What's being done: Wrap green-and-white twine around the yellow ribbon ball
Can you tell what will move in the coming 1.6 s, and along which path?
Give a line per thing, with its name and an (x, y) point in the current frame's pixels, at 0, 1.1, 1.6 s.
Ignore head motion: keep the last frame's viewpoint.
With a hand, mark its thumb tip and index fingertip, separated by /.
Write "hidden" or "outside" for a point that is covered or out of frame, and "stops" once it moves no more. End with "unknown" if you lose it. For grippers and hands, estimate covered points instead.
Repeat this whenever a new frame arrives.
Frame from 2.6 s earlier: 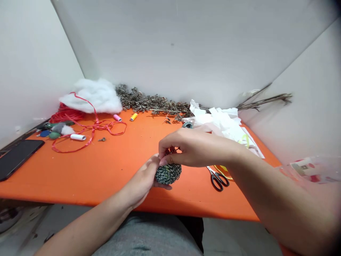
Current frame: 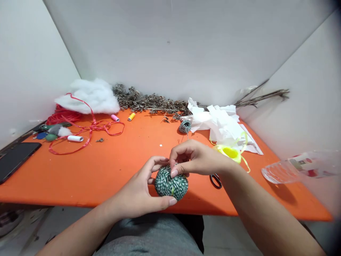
large green-and-white twine-wrapped ball: (171, 183) (175, 195) (170, 184)
left hand: (175, 200)/(169, 165) (164, 205)/(176, 179) (153, 188)/(168, 172)
right hand: (170, 178)/(174, 173) (174, 177)/(180, 169) (174, 164)/(180, 168)

